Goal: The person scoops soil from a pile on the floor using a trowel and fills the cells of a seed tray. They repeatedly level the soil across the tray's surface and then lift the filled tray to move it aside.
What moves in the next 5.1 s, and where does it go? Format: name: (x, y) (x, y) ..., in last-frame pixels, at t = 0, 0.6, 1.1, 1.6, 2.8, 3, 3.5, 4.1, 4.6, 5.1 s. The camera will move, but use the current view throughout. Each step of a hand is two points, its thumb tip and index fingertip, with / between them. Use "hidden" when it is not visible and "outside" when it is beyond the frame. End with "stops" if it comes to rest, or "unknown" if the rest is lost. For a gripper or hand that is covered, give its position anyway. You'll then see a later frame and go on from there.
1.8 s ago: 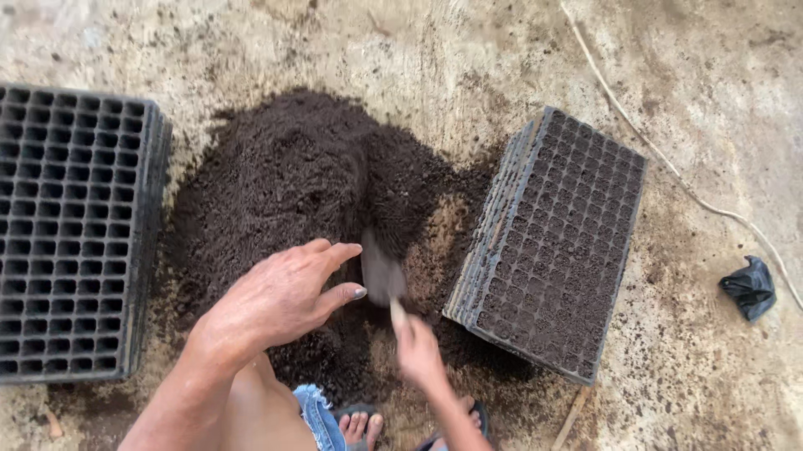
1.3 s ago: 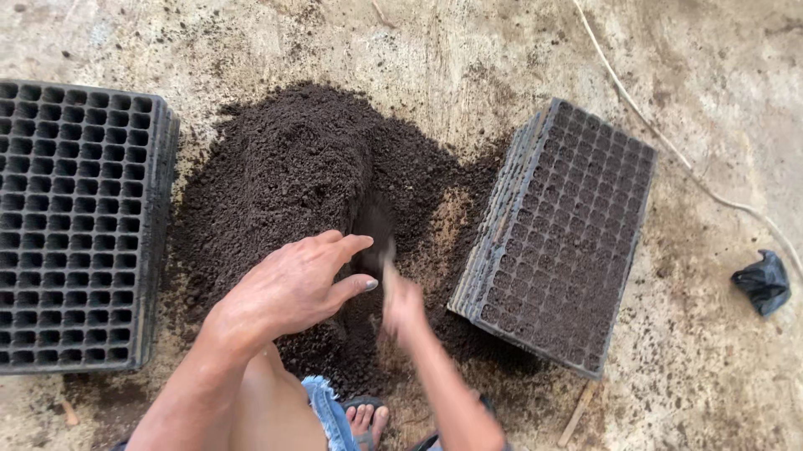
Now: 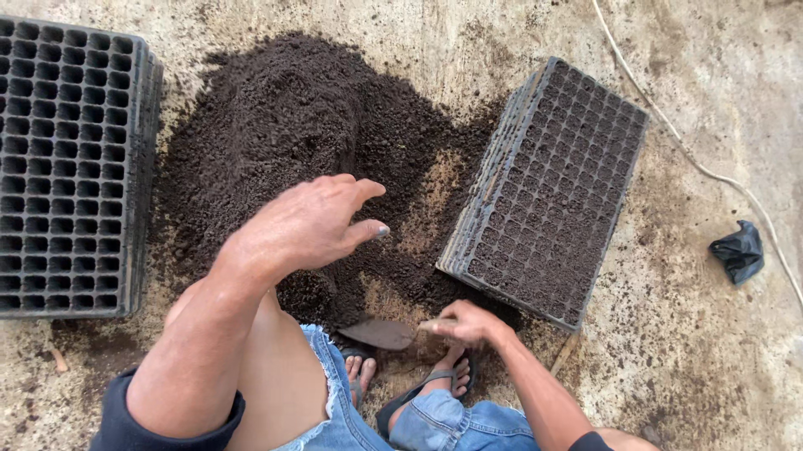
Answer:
metal trowel with wooden handle: (394, 335) (382, 316) (356, 307) (380, 211) (361, 240) (369, 219) (351, 285) (383, 312) (368, 187) (371, 151)
left hand: (386, 224)/(378, 190) (384, 221)/(378, 188) (380, 224)/(379, 185) (353, 211)/(350, 180) (365, 213)/(364, 184) (359, 217)/(359, 186) (371, 221)/(370, 183) (372, 220)/(373, 183) (347, 215)/(346, 189) (357, 227)/(350, 193)
right hand: (432, 331)/(435, 333) (420, 329)/(423, 336) (381, 328)/(383, 350) (395, 245)/(384, 263) (365, 267)/(356, 279) (379, 251)/(376, 270) (371, 307)/(369, 329) (417, 333)/(415, 324) (378, 224)/(369, 239) (381, 179)/(367, 210)

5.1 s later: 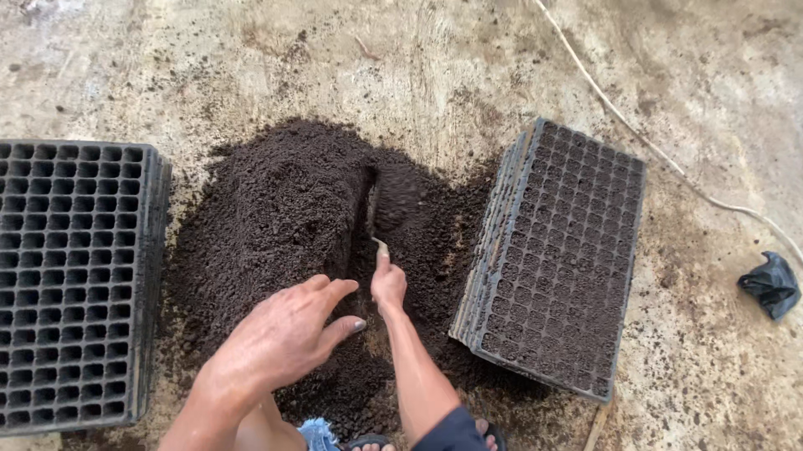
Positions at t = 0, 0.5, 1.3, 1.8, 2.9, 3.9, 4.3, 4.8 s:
metal trowel with wooden handle: (373, 222) (367, 185) (396, 284) (406, 275) (415, 314) (441, 322) (430, 308) (509, 307)
left hand: (360, 323)/(352, 284) (371, 336)/(369, 294) (361, 335)/(358, 291) (351, 342)/(351, 307) (374, 341)/(372, 297) (392, 334)/(389, 294) (389, 333)/(386, 293) (398, 334)/(397, 294)
right hand: (384, 249)/(373, 280) (375, 199)/(367, 226) (406, 313)/(395, 336) (412, 301)/(397, 326) (400, 342)/(407, 339) (422, 367)/(435, 359) (424, 351)/(425, 338) (514, 373)/(512, 348)

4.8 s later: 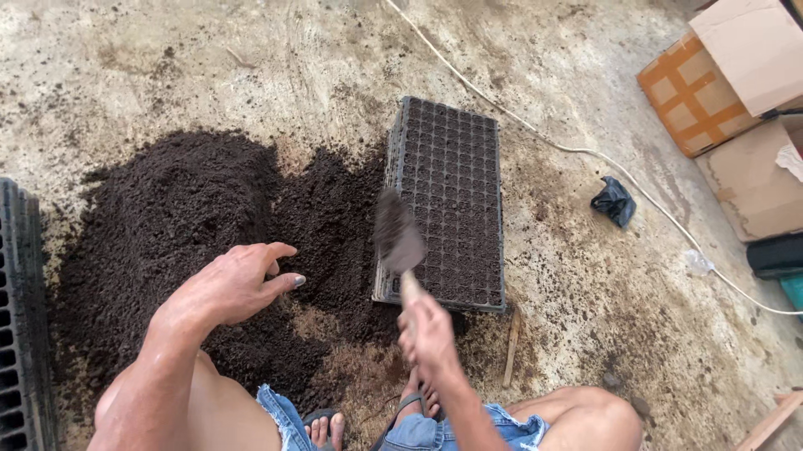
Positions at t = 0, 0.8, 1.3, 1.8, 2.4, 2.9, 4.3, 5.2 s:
metal trowel with wooden handle: (403, 248) (459, 193) (449, 203) (459, 225) (431, 257) (437, 210) (453, 164) (437, 152)
right hand: (416, 298)/(414, 283) (480, 225)/(479, 222) (478, 233)/(475, 227) (499, 267)/(494, 256) (475, 266)/(467, 261) (467, 224)/(461, 228) (455, 187)/(456, 185) (446, 183)/(453, 172)

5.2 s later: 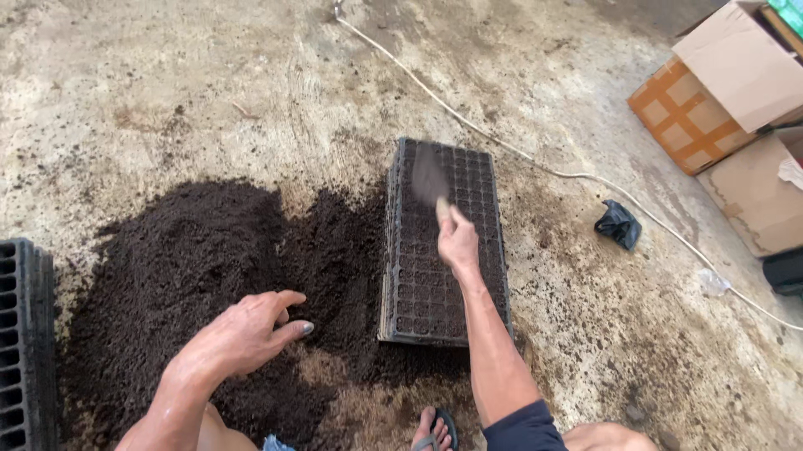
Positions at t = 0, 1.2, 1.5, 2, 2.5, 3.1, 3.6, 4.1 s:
metal trowel with wooden handle: (433, 189) (443, 182) (454, 226) (454, 231) (449, 262) (441, 289) (453, 334) (393, 296)
left hand: (308, 326)/(305, 299) (308, 326)/(303, 301) (311, 328)/(309, 304) (324, 329)/(318, 307) (233, 321)/(230, 299) outside unknown
right hand: (443, 218)/(450, 207) (478, 207)/(470, 192) (502, 248)/(486, 235) (492, 263)/(495, 247) (499, 298)/(493, 279) (493, 323)/(486, 301) (477, 385)/(470, 354) (390, 381)/(406, 355)

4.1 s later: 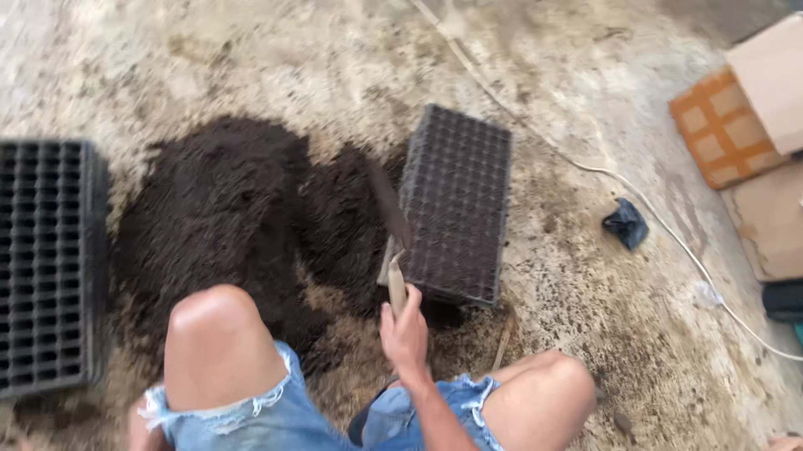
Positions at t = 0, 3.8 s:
empty black seed tray: (41, 264) outside
left hand: (175, 387)/(180, 389) outside

